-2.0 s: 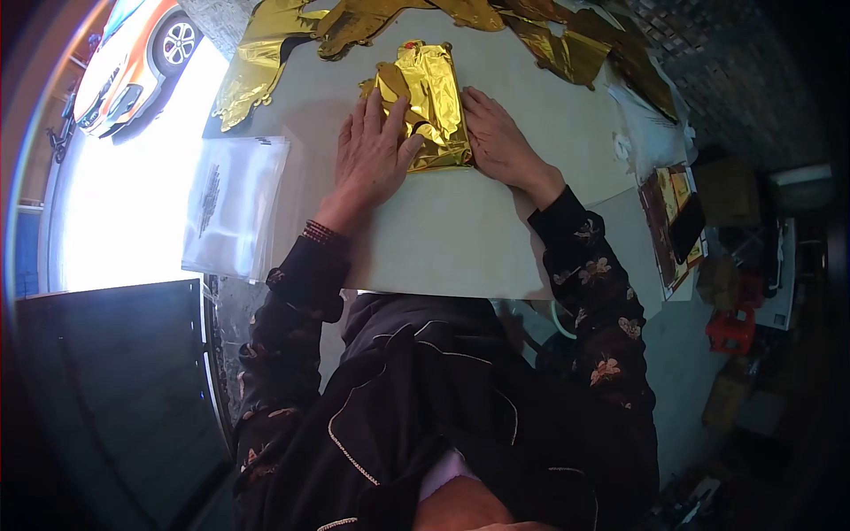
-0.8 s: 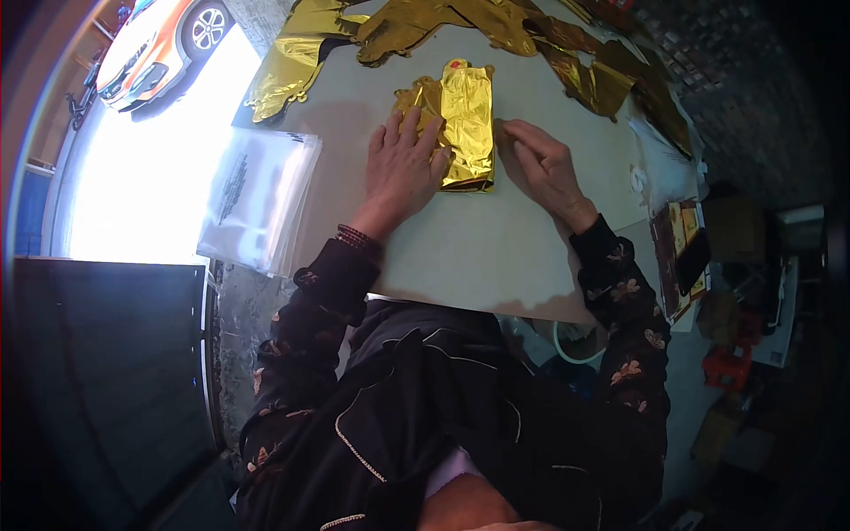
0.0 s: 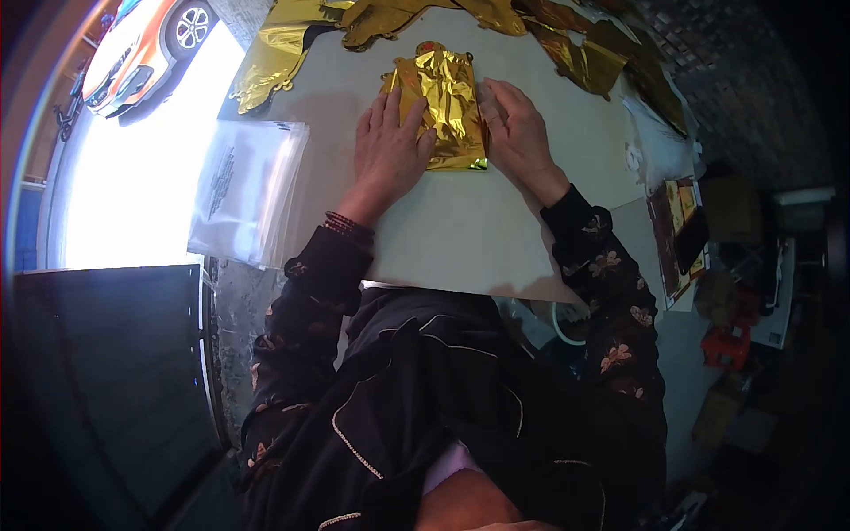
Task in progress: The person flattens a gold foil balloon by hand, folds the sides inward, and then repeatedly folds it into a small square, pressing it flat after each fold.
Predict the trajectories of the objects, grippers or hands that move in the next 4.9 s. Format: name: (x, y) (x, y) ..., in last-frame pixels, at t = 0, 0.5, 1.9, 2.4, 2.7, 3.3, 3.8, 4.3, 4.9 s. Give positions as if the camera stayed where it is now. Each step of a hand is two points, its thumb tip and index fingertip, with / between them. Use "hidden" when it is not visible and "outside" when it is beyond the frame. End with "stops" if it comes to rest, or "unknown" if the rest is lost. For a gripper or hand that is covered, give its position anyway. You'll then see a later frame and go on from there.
gold foil balloon: (438, 109) (431, 107) (433, 105) (432, 106) (432, 104) (431, 105) (420, 108) stops
left hand: (430, 133)/(419, 100) (410, 127)/(401, 93) (386, 95)/(382, 101) (390, 93)/(381, 98) (403, 94)/(397, 70) (412, 119)/(416, 86) (401, 105)/(394, 80) (382, 166)/(372, 144) (377, 165)/(370, 154)
right hand: (479, 110)/(483, 81) (453, 134)/(453, 95) (473, 94)/(481, 100) (476, 96)/(482, 100) (476, 91)/(483, 83) (448, 124)/(451, 85) (449, 167)/(442, 128) (476, 171)/(485, 159) (473, 170)/(477, 161)

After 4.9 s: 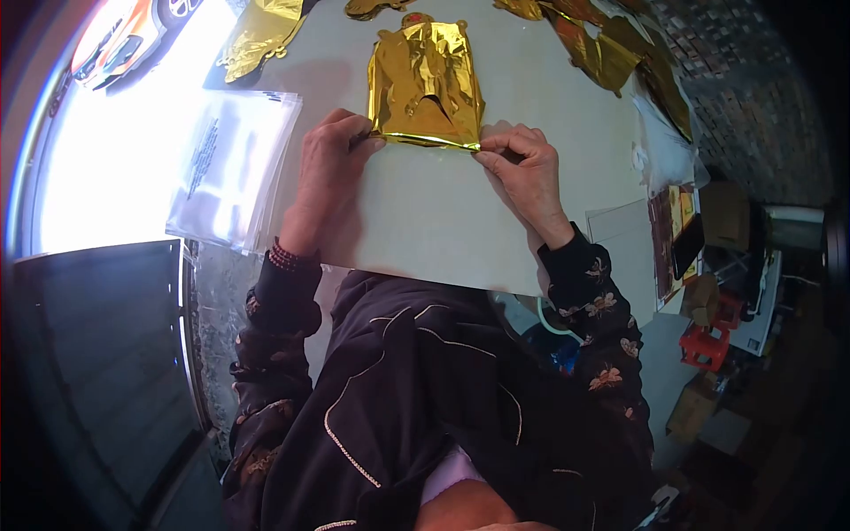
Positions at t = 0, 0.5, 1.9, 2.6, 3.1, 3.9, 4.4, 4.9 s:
gold foil balloon: (424, 84) (428, 92) (416, 97) (416, 101) (420, 96) (423, 94) (425, 101) (425, 103)
left hand: (377, 143)/(369, 132) (378, 155)/(372, 141) (367, 157)/(359, 154) (378, 152)/(357, 123) (438, 158)/(427, 105) (438, 152)/(426, 101) (419, 130)/(400, 84) (435, 149)/(433, 100)
right hand: (480, 156)/(484, 147) (480, 164)/(484, 152) (475, 157)/(484, 157) (477, 162)/(484, 163) (493, 136)/(487, 117) (474, 144)/(450, 119) (472, 157)/(443, 135) (466, 162)/(435, 137)

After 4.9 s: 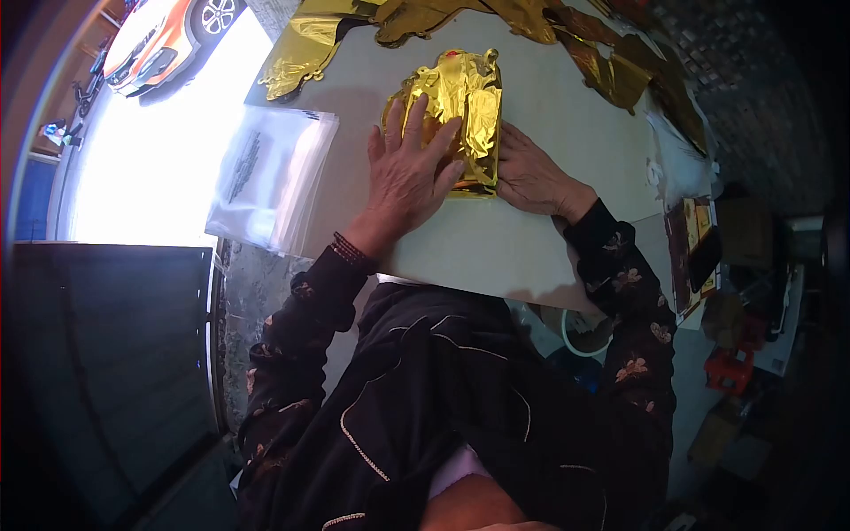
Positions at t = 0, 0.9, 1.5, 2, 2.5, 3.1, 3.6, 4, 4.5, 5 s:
gold foil balloon: (449, 125) (431, 120) (436, 120) (434, 120) (427, 121) (431, 124) (462, 131) (461, 132) (460, 138) (456, 138)
left hand: (458, 167)/(455, 122) (449, 157)/(429, 111) (437, 143)/(426, 107) (451, 165)/(446, 123) (396, 136)/(380, 104) (383, 123)/(386, 114) (438, 121)/(433, 125) (428, 122)/(421, 122) (423, 163)/(419, 132) (416, 194)/(405, 157)
right hand: (487, 179)/(459, 155) (482, 156)/(480, 112) (474, 157)/(472, 115) (508, 120)/(501, 83) (446, 161)/(438, 117) (451, 168)/(436, 126) unknown

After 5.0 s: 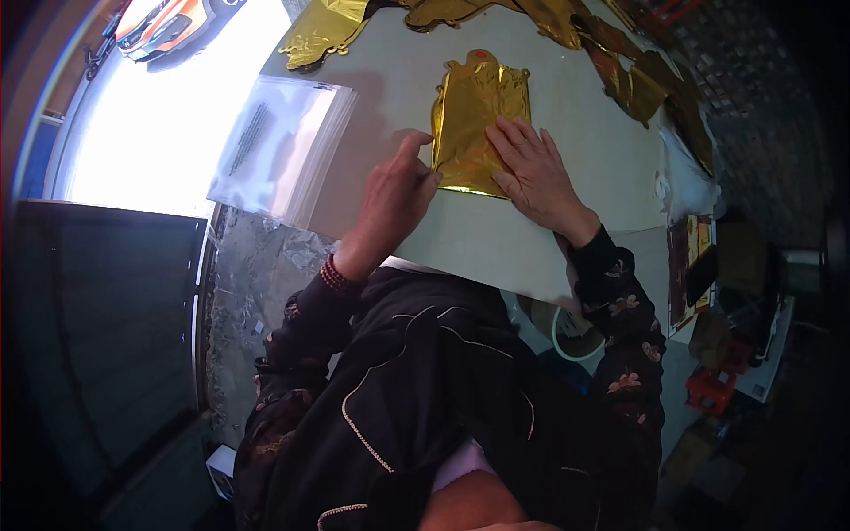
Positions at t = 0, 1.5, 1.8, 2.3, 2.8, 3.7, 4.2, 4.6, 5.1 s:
left hand: (434, 178)/(427, 140) (436, 102)/(424, 105) (438, 102)/(427, 105) (434, 107)/(422, 97) (487, 169)/(489, 123) (495, 194)/(496, 128) (493, 194)/(498, 130) (442, 154)/(448, 115) (435, 168)/(440, 127)

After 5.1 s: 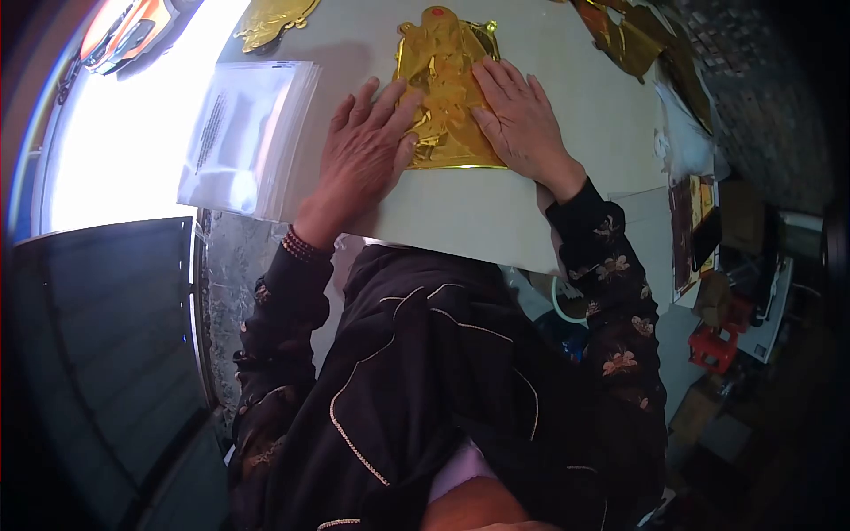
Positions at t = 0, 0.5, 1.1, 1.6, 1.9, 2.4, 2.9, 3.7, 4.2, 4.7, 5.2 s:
gold foil balloon: (448, 93) (451, 92) (451, 90) (457, 84) (461, 82) (511, 43) (467, 165) (471, 141) (474, 121) (467, 117) (467, 130)
left hand: (411, 137)/(412, 92) (415, 105)/(389, 104) (430, 90)/(401, 82) (436, 66)/(406, 39) (451, 73)/(445, 65) (479, 59)/(485, 46) (408, 197)/(435, 170) (415, 170)/(430, 156) (424, 147)/(413, 144) (417, 155)/(409, 146) (411, 159)/(405, 150)
right hand: (475, 110)/(480, 67) (475, 111)/(481, 67) (476, 112)/(482, 67) (477, 112)/(484, 67) (485, 105)/(500, 54) (547, 71)/(540, 50) (514, 195)/(501, 184) (519, 173)/(510, 165) (519, 158)/(520, 171) (531, 160)/(529, 145) (524, 183)/(512, 160)

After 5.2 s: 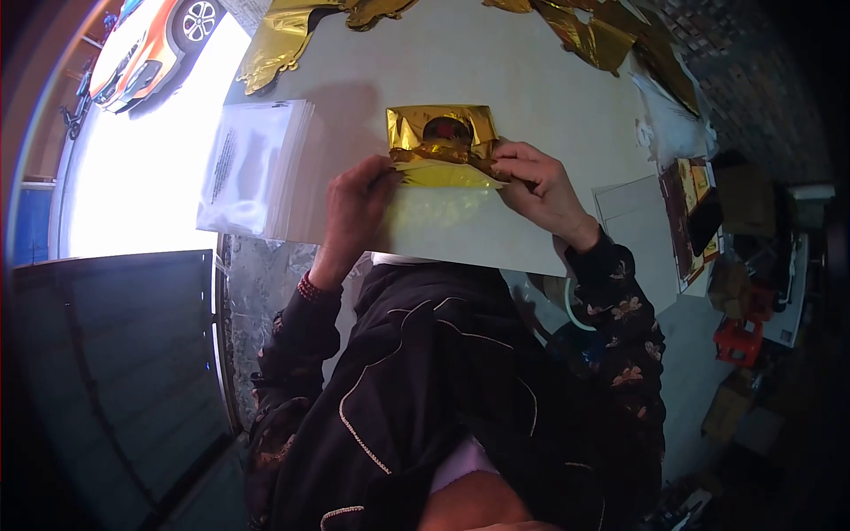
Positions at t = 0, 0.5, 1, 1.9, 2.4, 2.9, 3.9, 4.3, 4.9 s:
left hand: (395, 176)/(389, 170) (395, 173)/(385, 166) (391, 175)/(375, 147) (389, 170)/(374, 143) (454, 170)/(459, 120) (459, 169)/(458, 124) (452, 157)/(445, 109) (435, 153)/(420, 102) (391, 121)/(387, 106)
right hand: (502, 187)/(487, 167) (483, 165)/(497, 174) (481, 153)/(500, 163) (471, 128)/(478, 103) (466, 130)/(469, 105) (474, 124)/(478, 94) (470, 144)/(471, 95) (454, 155)/(449, 111) (454, 170)/(440, 128)

